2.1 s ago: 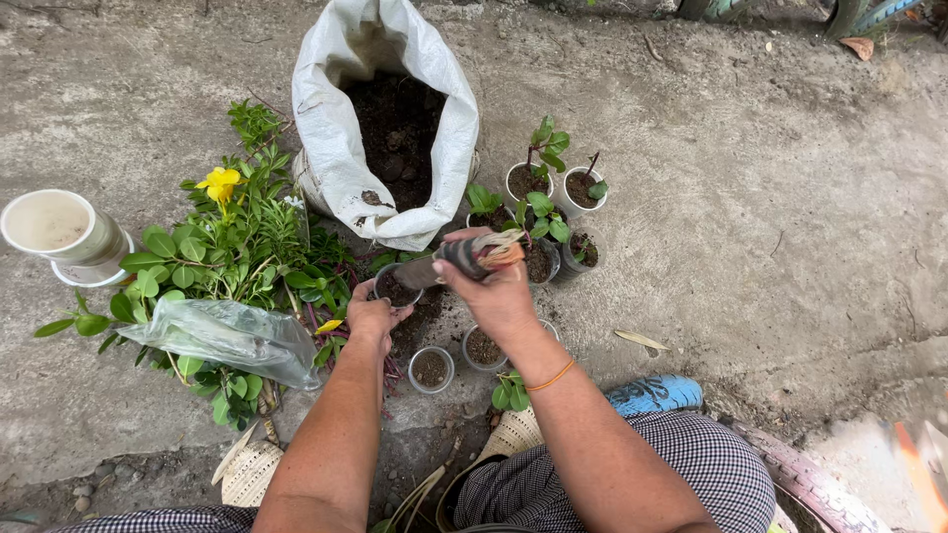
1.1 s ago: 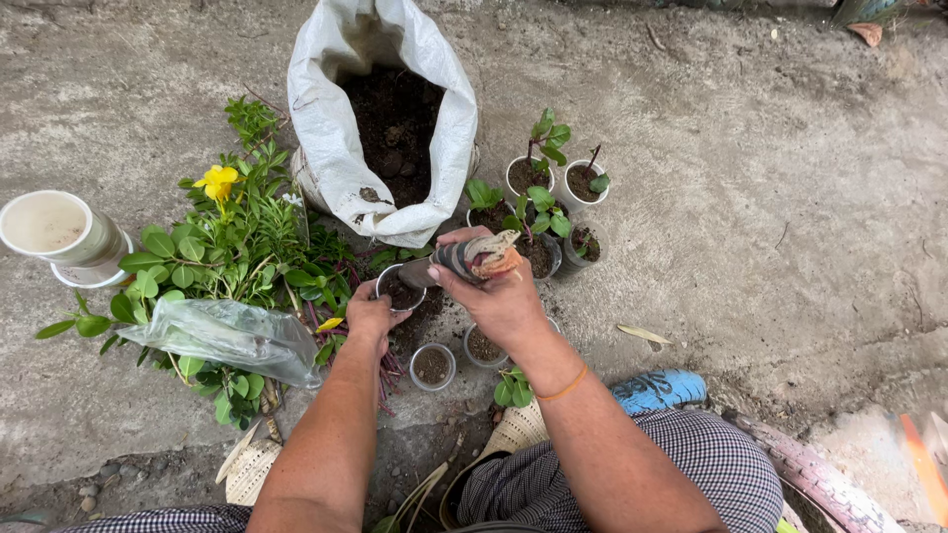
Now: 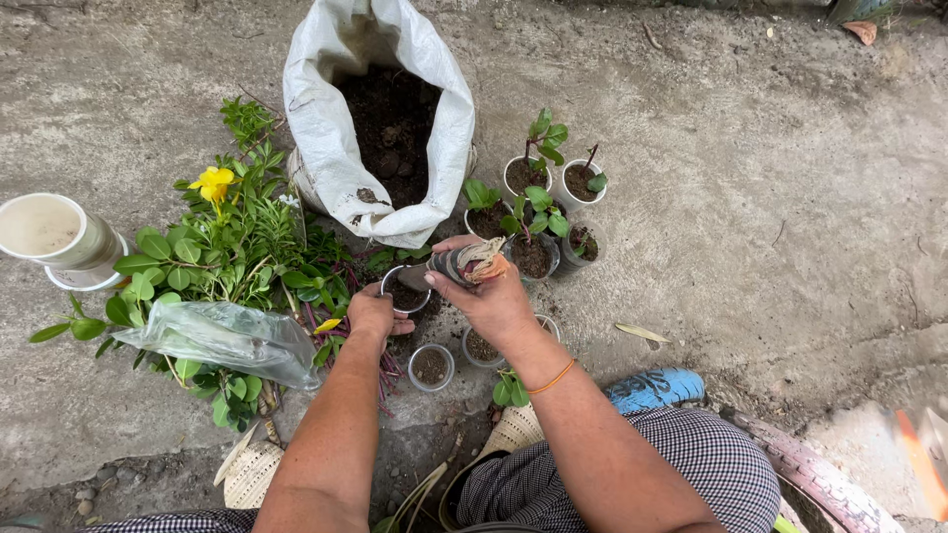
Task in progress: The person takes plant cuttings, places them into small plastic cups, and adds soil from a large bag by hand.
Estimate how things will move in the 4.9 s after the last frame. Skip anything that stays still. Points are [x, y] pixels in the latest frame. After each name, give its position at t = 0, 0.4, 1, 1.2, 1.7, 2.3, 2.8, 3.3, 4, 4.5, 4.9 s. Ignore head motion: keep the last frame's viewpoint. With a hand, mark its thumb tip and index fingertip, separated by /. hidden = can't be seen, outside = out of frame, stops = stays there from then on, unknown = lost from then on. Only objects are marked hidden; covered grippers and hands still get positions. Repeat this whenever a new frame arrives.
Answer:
knife with wrapped handle: [443, 266] [450, 258] [530, 235] [511, 234] [460, 254] [456, 266] [460, 259] [450, 258] [456, 254] [447, 264] [447, 262]
left hand: [387, 295]/[386, 285] [388, 291]/[374, 264] [421, 288]/[419, 276] [395, 286]/[390, 269] [385, 296]/[387, 287] [394, 309]/[389, 291] [394, 307]/[389, 290] [392, 298]/[391, 290] [390, 300]/[391, 287] [391, 296]/[395, 284] [349, 308]/[346, 300]
right hand: [427, 279]/[435, 252] [438, 268]/[446, 241] [524, 233]/[538, 204] [507, 241]/[525, 213] [446, 274]/[456, 246] [435, 281]/[444, 254] [442, 279]/[450, 251] [439, 279]/[448, 253] stops

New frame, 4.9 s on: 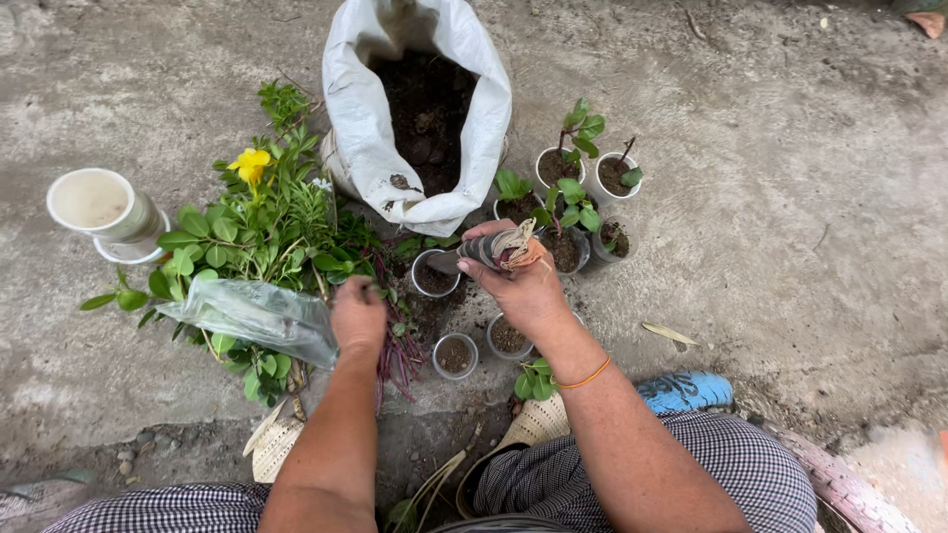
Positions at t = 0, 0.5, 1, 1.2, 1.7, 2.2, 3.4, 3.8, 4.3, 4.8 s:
clear plastic bag: [255, 317] [220, 312] [249, 310] [282, 337] stops
purple stem cutting: hidden hidden hidden hidden [390, 307] [402, 289] [367, 265] [396, 277] [407, 289] [407, 287]
left hand: [372, 295]/[370, 286] [306, 324]/[293, 325] [351, 312]/[363, 287] [390, 328]/[398, 320] [364, 319]/[370, 312] [381, 297]/[380, 292] [386, 277]/[394, 264] [389, 297]/[387, 276] [404, 329]/[414, 306] [399, 317]/[408, 298]

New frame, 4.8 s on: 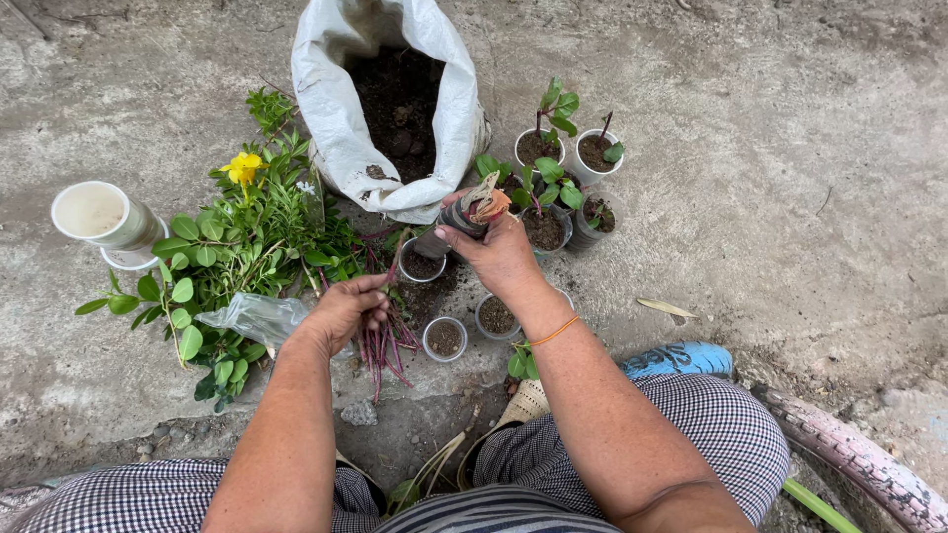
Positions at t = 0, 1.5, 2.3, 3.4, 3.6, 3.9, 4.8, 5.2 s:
purple stem cutting: [391, 269] [369, 225] [379, 252] [387, 263] [389, 263] [382, 256] [398, 279] [393, 265]
left hand: [385, 298]/[393, 280] [385, 242]/[388, 232] [397, 251]/[394, 243] [398, 260]/[393, 254] [399, 260]/[394, 253] [395, 253]/[391, 245] [413, 276]/[412, 291] [406, 266]/[410, 275]

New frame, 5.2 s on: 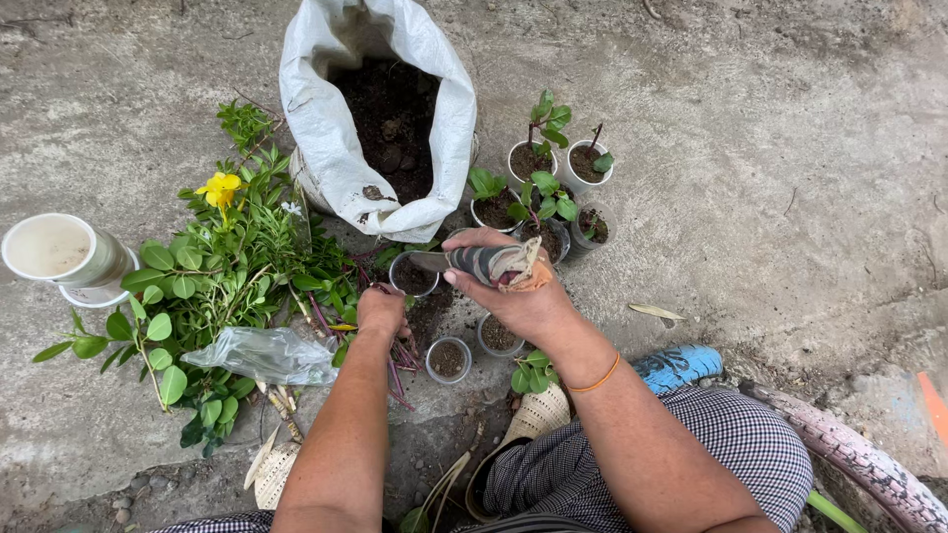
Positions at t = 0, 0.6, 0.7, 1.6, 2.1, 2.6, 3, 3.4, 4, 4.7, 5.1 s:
knife with wrapped handle: [462, 261] [467, 253] [468, 252] [438, 279] [437, 289] [476, 252] [456, 264] [455, 256] [448, 264] [458, 263] [459, 263]
purple stem cutting: [385, 290] [380, 300] [381, 299] [379, 295] [381, 297] [377, 302] [374, 302] [375, 300] [374, 300] [373, 304] [352, 267]
left hand: [400, 291]/[403, 300] [397, 301]/[400, 305] [397, 301]/[400, 303] [393, 297]/[399, 300] [399, 300]/[402, 304] [396, 304]/[396, 304] [394, 304]/[395, 307] [395, 305]/[395, 308] [394, 304]/[395, 304] [392, 308]/[391, 306] [373, 277]/[376, 268]
right hand: [448, 284]/[449, 255] [462, 260]/[472, 238] [457, 267]/[466, 244] [422, 291]/[426, 263] [426, 312]/[422, 280] [468, 248]/[479, 229] [445, 268]/[455, 245] [444, 276]/[452, 251] [434, 287]/[436, 258] [449, 267]/[459, 245] [448, 265]/[457, 244]

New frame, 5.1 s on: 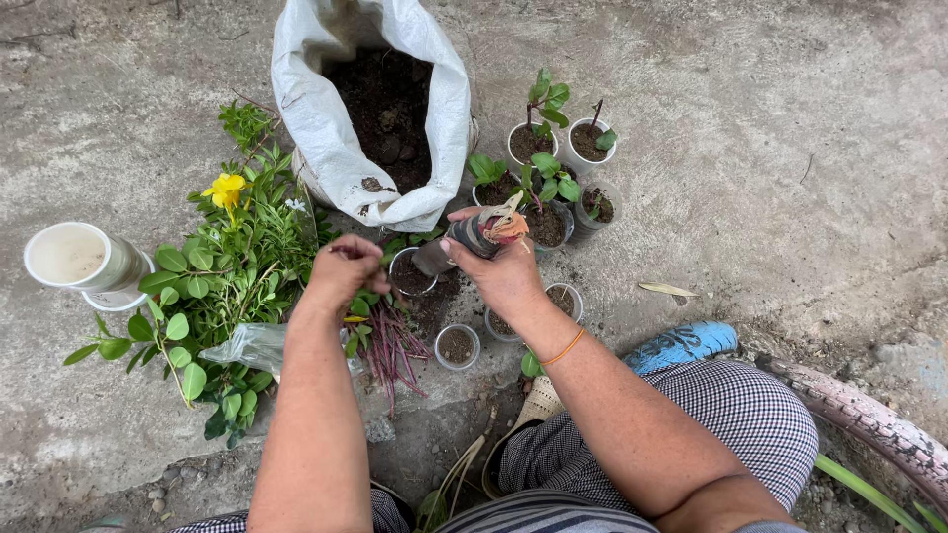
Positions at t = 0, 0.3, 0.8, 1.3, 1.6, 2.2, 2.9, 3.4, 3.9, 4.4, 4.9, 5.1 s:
purple stem cutting: [355, 255] [387, 256] [393, 265] [391, 265] [386, 265] [385, 262] [386, 259] [385, 256] [380, 260] [369, 253] stops
left hand: [376, 264]/[379, 254] [394, 256]/[398, 247] [404, 266]/[407, 258] [400, 267]/[401, 258] [400, 264]/[397, 253] [399, 259]/[392, 259] [406, 268]/[396, 263] [406, 270]/[394, 263] [415, 276]/[390, 264] [412, 274]/[386, 258] [414, 275]/[398, 260] [417, 275]/[403, 259]

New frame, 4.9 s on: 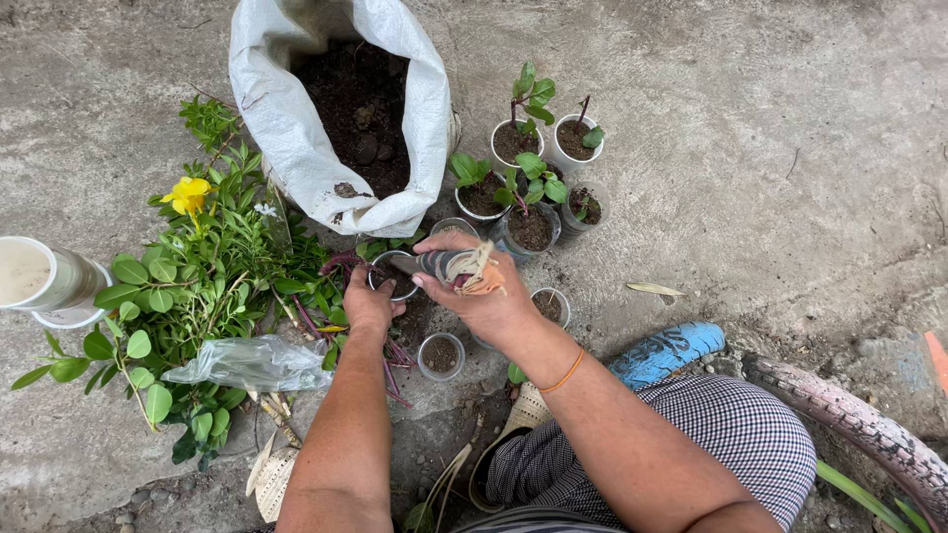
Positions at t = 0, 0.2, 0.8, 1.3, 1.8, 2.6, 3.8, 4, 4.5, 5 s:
knife with wrapped handle: [430, 264] [438, 260] [517, 233] [550, 224] [575, 227] [727, 222] [667, 214] [660, 223] [677, 229] [813, 230]
small plastic cup of soil: [394, 277] [399, 277] [469, 276] [494, 276] [518, 276] [631, 254] [592, 233] [593, 234] [595, 245] [646, 277]
purple stem cutting: [348, 262] [354, 264] [456, 237] [501, 245] [536, 243] [651, 232] [580, 230] [578, 233] [574, 254] [625, 279]
left hand: [394, 284]/[376, 268] [397, 284]/[382, 266] [457, 283]/[455, 262] [475, 286]/[467, 265] [486, 279]/[474, 257] [586, 262]/[578, 245] [549, 267]/[537, 263] [550, 273]/[546, 265] [552, 274]/[550, 264] [494, 290]/[495, 283]
right hand: [418, 285]/[420, 253] [428, 276]/[430, 246] [499, 254]/[506, 220] [534, 245]/[540, 213] [556, 250]/[565, 213] [708, 233]/[715, 203] [650, 232]/[655, 206] [647, 238]/[651, 213] [662, 249]/[666, 219] [782, 243]/[811, 204]

